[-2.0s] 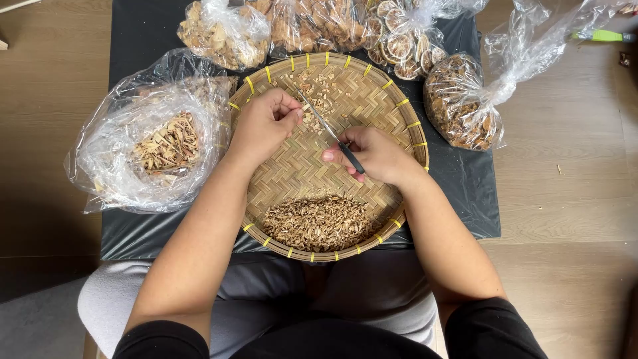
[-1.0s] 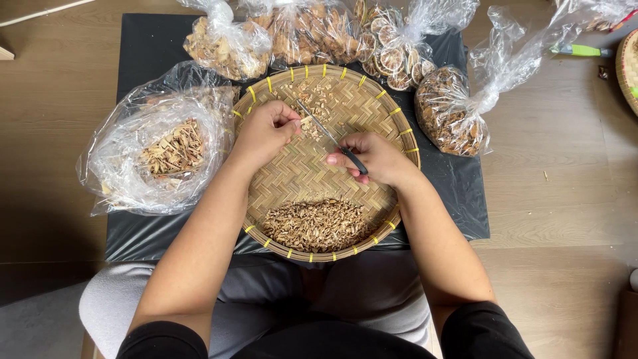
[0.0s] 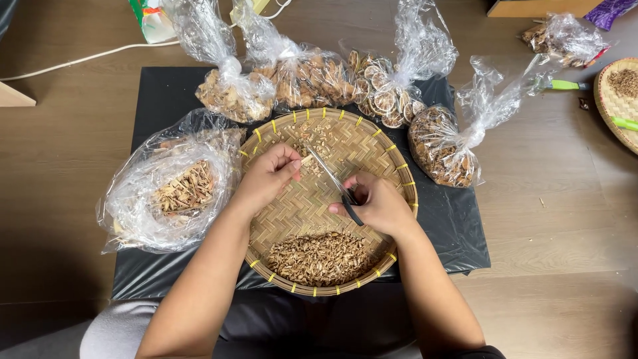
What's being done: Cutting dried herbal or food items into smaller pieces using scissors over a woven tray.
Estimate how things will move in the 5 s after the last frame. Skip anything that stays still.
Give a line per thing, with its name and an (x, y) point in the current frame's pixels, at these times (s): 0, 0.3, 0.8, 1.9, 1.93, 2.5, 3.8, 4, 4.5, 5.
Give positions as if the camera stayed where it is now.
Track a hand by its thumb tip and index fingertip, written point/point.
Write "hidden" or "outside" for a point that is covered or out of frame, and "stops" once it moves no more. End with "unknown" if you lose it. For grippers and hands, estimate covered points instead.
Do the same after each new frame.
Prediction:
left hand: (296, 162)/(299, 160) (297, 164)/(301, 163) (300, 166)/(304, 164) (299, 170)/(302, 169) (298, 170)/(302, 169) (300, 168)/(304, 167) (300, 171)/(303, 170) (298, 169)/(302, 167) (301, 171)/(304, 169) (301, 174)/(304, 173)
right hand: (331, 211)/(347, 192) (328, 212)/(343, 194) (328, 212)/(340, 194) (327, 210)/(336, 202) (327, 210)/(337, 202) (327, 210)/(337, 202) (325, 210)/(336, 204) stops

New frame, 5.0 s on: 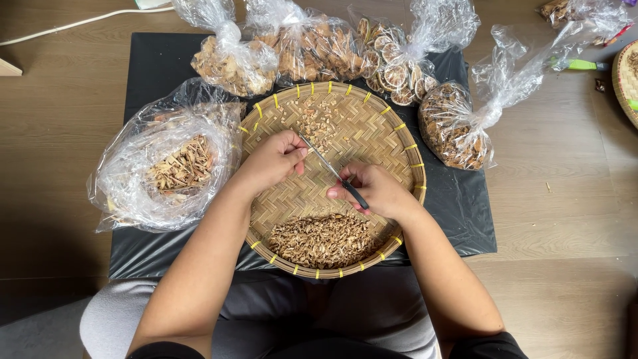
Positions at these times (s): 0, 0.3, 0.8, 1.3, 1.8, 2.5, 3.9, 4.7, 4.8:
black-handled scissors: (338, 177) (339, 178) (342, 181) (346, 185) (337, 194) (339, 185) (339, 184) (340, 171) (342, 172)
pale dried herb strip: (309, 151) (309, 152) (314, 149) (325, 155) (311, 169) (317, 162) (315, 156) (315, 146) (313, 144)
left hand: (303, 153)/(306, 153) (302, 153)/(305, 154) (306, 153)/(308, 153) (317, 162)/(318, 155) (306, 174)/(309, 170) (312, 166)/(315, 162) (308, 159)/(312, 160) (309, 150)/(312, 150) (308, 149)/(311, 148)
right hand: (330, 196)/(339, 190) (331, 198)/(340, 192) (333, 202)/(344, 188) (337, 210)/(357, 185) (328, 216)/(343, 194) (329, 213)/(346, 188) (328, 202)/(340, 191) (331, 191)/(341, 181) (332, 190)/(342, 180)

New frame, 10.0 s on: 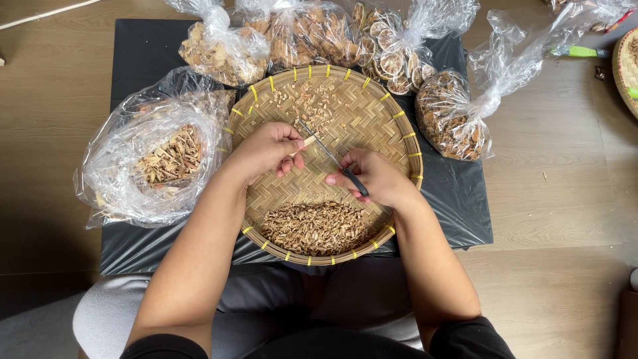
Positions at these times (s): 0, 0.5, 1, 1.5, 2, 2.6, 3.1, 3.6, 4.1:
black-handled scissors: (340, 165) (347, 140) (342, 139) (342, 147) (336, 156) (334, 157) stops
pale dried herb strip: (308, 142) (302, 126) (301, 123) (300, 117) (306, 129) (306, 132) stops
left hand: (299, 145)/(303, 147) (297, 131)/(299, 132) (295, 129)/(297, 130) (291, 123)/(295, 124) (298, 132)/(302, 134) (300, 135)/(302, 139) stops
right hand: (327, 183)/(339, 177) (336, 170)/(343, 144) (344, 170)/(342, 134) (342, 171)/(344, 150) (337, 180)/(339, 159) (336, 179)/(338, 163) (334, 180)/(334, 171) stops

